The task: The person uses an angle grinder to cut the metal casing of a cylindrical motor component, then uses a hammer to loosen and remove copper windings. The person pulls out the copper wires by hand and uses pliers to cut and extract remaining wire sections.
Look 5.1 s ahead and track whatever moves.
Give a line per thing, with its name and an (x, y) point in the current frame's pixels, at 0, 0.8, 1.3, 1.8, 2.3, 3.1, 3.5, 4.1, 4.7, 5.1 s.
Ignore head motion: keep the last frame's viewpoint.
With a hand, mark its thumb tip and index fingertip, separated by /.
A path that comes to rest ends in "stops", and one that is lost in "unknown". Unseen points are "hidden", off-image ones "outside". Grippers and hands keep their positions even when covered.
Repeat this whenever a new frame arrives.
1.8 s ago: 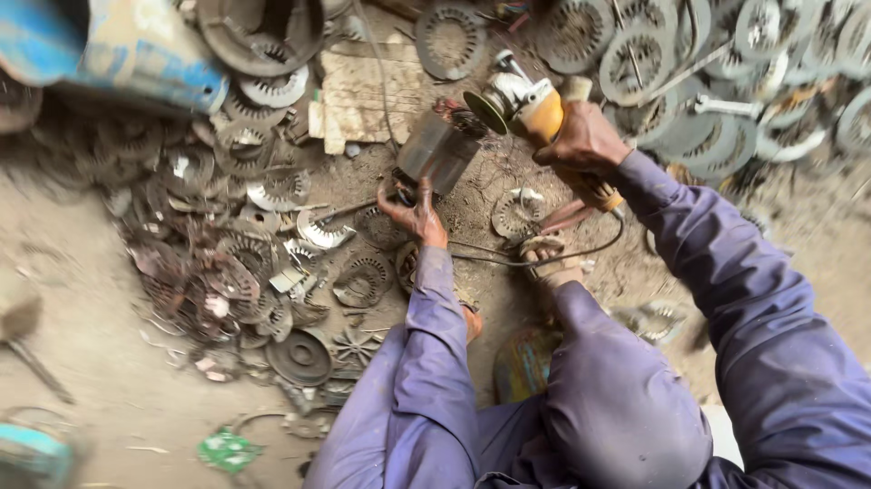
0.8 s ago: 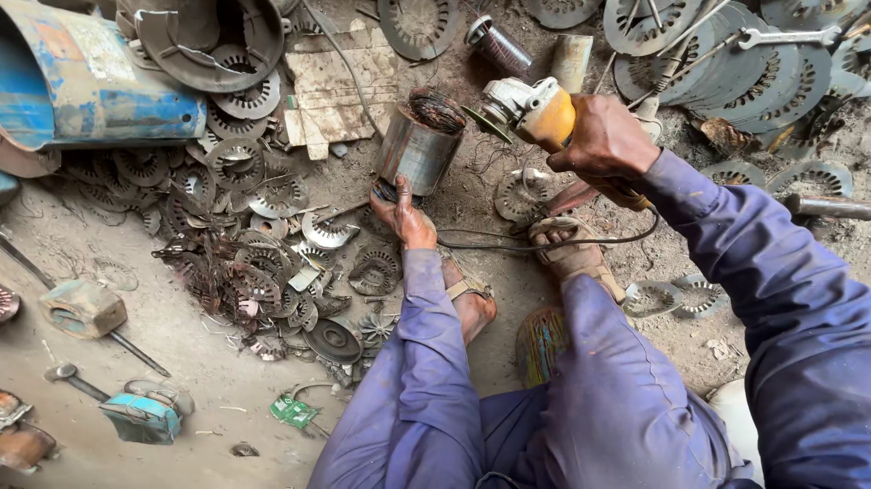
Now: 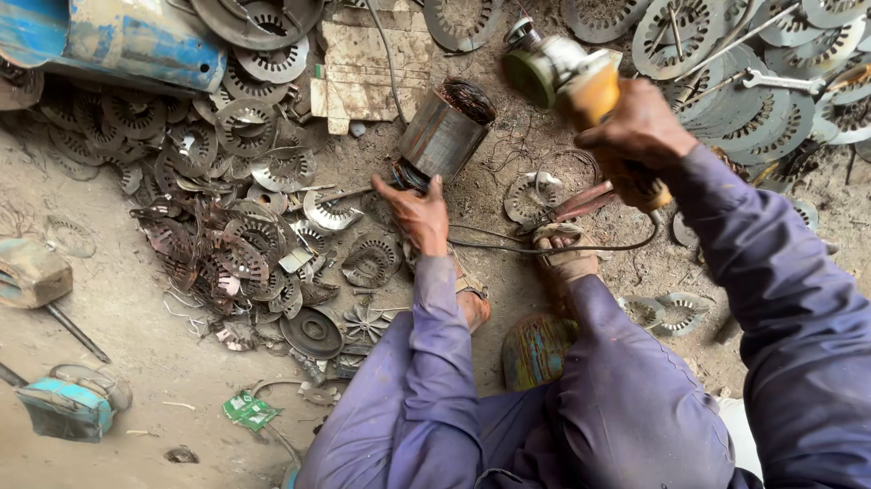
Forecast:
yellow angle grinder: (599, 102) (666, 140) (667, 144) (676, 146) (669, 144) (547, 114) (546, 108) (549, 104) (552, 104) (597, 109)
tangle of copper winding wire: (468, 99) (484, 109) (484, 109) (484, 109) (484, 109) (460, 92) (457, 93) (458, 94) (455, 97) (471, 105)
left hand: (436, 174)/(374, 179) (464, 63)/(474, 30) (444, 114)/(461, 51) (453, 97)/(476, 70) (454, 92)/(453, 75) (436, 151)/(384, 163) (441, 147)/(388, 160) (440, 142)/(390, 160) (435, 137)/(384, 156) (430, 153)/(386, 160)
right hand: (580, 141)/(605, 109) (644, 158)/(658, 143) (645, 159)/(659, 140) (654, 159)/(663, 141) (645, 163)/(658, 143) (546, 146)/(566, 118) (548, 138)/(563, 112) (549, 138)/(568, 111) (546, 136)/(570, 112) (587, 147)/(605, 120)

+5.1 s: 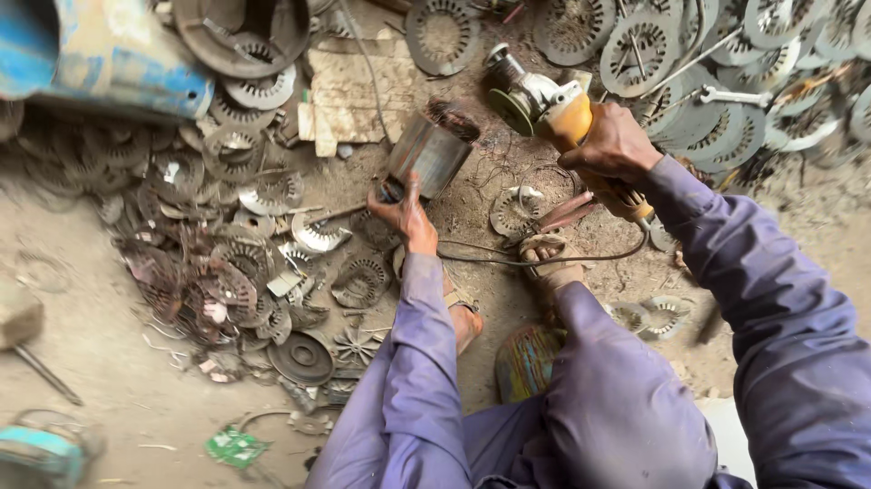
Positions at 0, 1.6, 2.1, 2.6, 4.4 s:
yellow angle grinder: (572, 122) (577, 121) (558, 122) (508, 142) (413, 460)
left hand: (414, 168)/(371, 177) (428, 184)/(375, 198) (555, 215)/(564, 186) (501, 230)/(484, 178) (420, 418)/(433, 438)
right hand: (564, 158)/(579, 133) (562, 155)/(581, 129) (542, 134)/(535, 110) (500, 131)/(487, 133) unknown

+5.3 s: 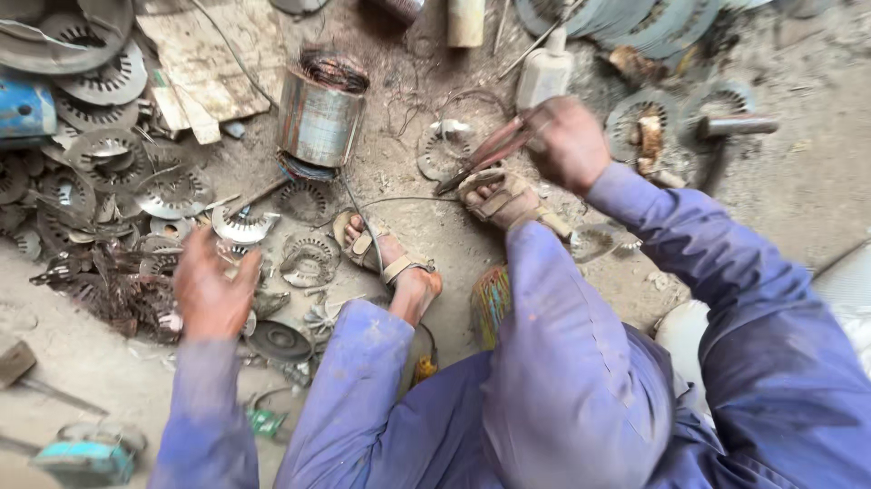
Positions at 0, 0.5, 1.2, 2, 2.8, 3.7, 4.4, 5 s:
cylindrical metal motor stator: (321, 117) (318, 122) (339, 105) (335, 107) (335, 121) (333, 131) (342, 126) (359, 138)
metal hammer: (724, 144) (725, 141) (513, 103) (337, 86) (333, 78) (336, 54) (348, 41) (328, 22)
tangle of copper winding wire: (333, 69) (333, 72) (345, 67) (340, 70) (330, 66) (344, 77) (357, 90) (367, 98)
left hand: (259, 256)/(210, 229) (342, 181)/(280, 129) (370, 158)/(283, 99) (367, 159)/(284, 98) (358, 163)/(276, 105) (363, 173)/(285, 121) (371, 168)/(309, 128) (384, 166)/(317, 129)
right hand: (528, 142)/(527, 112) (680, 162)/(753, 147) (560, 126)/(558, 111) (408, 92)/(427, 89) (383, 89)/(421, 85) (375, 92)/(409, 96) (394, 81)/(434, 90) (390, 84)/(431, 85)

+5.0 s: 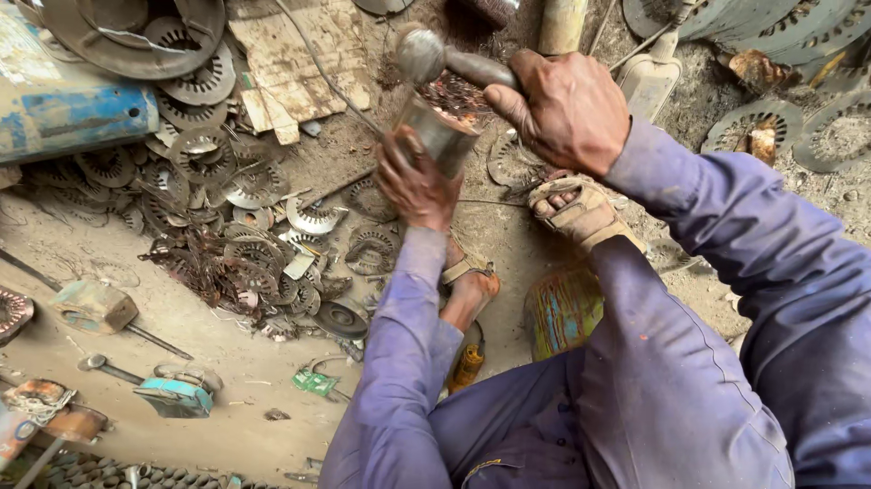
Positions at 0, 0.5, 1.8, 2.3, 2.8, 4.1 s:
cylindrical metal motor stator: (438, 133) (442, 140) (443, 133) (412, 122) (421, 106) (409, 105)
metal hammer: (463, 64) (459, 63) (564, 91) (565, 102) (462, 93) (467, 114)
tangle of copper winding wire: (455, 98) (457, 107) (461, 84) (434, 83) stops
left hand: (458, 159)/(398, 125) (470, 149)/(419, 131) (459, 176)/(408, 83) (450, 147)/(403, 101) (446, 132)/(420, 86) (463, 123)/(398, 93)
right hand: (491, 95)/(532, 93) (494, 91)/(537, 86) (569, 128)/(597, 139) (570, 135)/(598, 142) (485, 116)/(524, 99) (502, 138)/(543, 114)

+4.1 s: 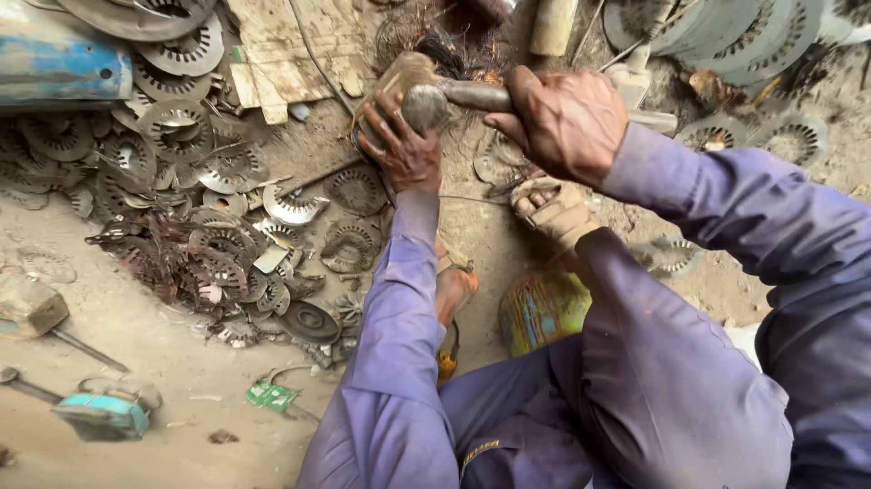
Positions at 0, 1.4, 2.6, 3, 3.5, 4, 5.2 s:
metal hammer: (465, 98) (451, 39) (513, 25) (521, 35) (550, 81) (600, 52) (600, 52)
left hand: (449, 121)/(392, 83) (431, 115)/(394, 87) (426, 120)/(401, 88) (422, 117)/(398, 89) (425, 139)/(360, 68) (413, 133)/(347, 56) (408, 144)/(356, 52)
right hand: (498, 122)/(536, 104) (476, 71)/(511, 60) (518, 63)/(548, 60) (527, 77)/(556, 82) (553, 120)/(573, 131) (503, 115)/(515, 57) unknown

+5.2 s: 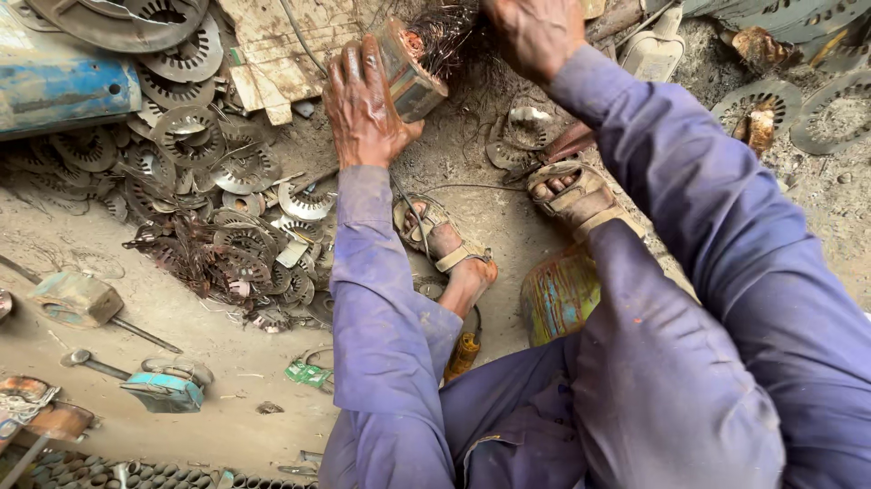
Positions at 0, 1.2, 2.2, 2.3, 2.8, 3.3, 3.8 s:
tangle of copper winding wire: hidden (438, 29) (459, 26) (454, 29) (455, 30) (439, 20) (455, 24)
left hand: (421, 129)/(360, 38) (430, 113)/(351, 44) (436, 112)/(362, 58) (447, 113)/(373, 74) (432, 110)/(345, 62) (432, 102)/(338, 56) (434, 99)/(341, 58)

